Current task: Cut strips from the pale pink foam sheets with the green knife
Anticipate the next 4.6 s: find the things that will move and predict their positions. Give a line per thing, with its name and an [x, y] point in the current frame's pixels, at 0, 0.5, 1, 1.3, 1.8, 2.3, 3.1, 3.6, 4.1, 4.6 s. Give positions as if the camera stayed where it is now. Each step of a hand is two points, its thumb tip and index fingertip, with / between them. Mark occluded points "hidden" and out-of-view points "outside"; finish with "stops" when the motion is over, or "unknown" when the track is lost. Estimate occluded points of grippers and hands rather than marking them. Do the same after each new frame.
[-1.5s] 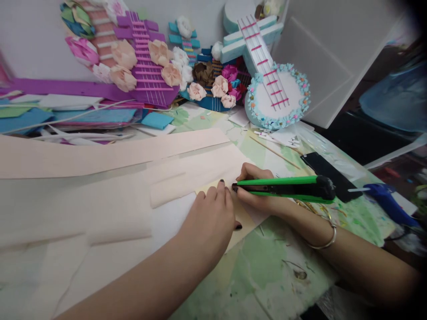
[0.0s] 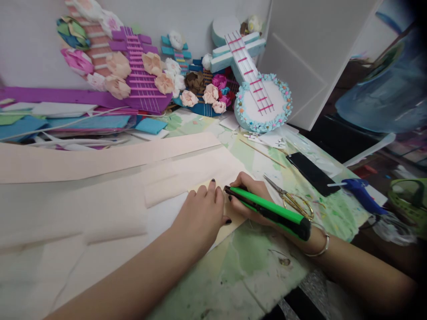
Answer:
green utility knife: [266, 210] [266, 211] [271, 213] [273, 214] [275, 214] [276, 214] [282, 220] [285, 226] [288, 230] [288, 235]
right hand: [233, 199]/[238, 195] [233, 201]/[238, 196] [235, 202]/[238, 197] [236, 203]/[237, 197] [237, 205]/[240, 200] [239, 206]/[241, 201] [243, 209]/[245, 205] [245, 212]/[246, 208] [247, 216]/[247, 213] [248, 219]/[249, 216]

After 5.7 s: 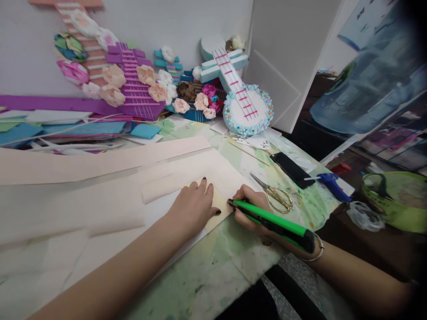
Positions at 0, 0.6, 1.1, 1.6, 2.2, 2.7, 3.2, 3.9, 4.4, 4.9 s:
green utility knife: [270, 220] [275, 226] [279, 231] [286, 228] [295, 225] [230, 151] [210, 161] stops
right hand: [238, 211]/[239, 209] [241, 216]/[242, 212] [245, 219]/[246, 215] unknown

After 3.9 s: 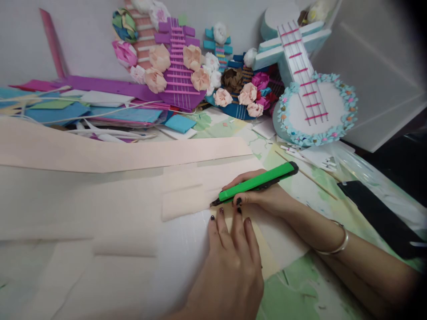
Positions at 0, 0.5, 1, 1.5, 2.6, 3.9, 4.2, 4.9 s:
left hand: [254, 256]/[248, 221] [254, 257]/[249, 221] [255, 257]/[249, 221] [254, 257]/[248, 221] [254, 257]/[248, 222] [262, 278]/[247, 222] stops

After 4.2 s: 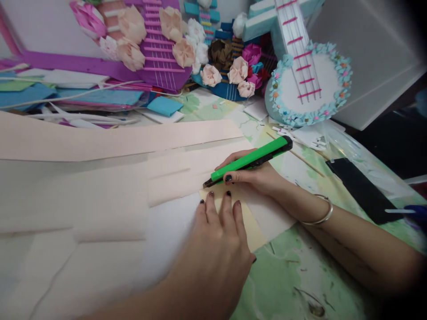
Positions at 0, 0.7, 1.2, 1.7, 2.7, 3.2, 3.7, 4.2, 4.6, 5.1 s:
right hand: [223, 178]/[219, 170] [223, 184]/[215, 172] [221, 186]/[215, 174] [222, 186]/[216, 174] [222, 183]/[216, 173] [223, 183]/[217, 172] [223, 184]/[217, 173] [224, 183]/[218, 172] [228, 178]/[222, 164] [225, 181]/[221, 168]

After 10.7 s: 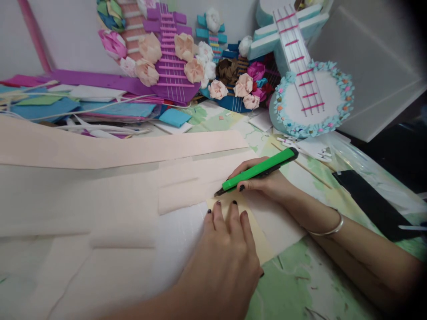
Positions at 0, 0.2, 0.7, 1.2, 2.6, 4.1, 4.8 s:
left hand: [257, 261]/[244, 213] [257, 262]/[245, 213] [258, 263]/[245, 214] [260, 265]/[245, 214] [268, 258]/[247, 217] stops

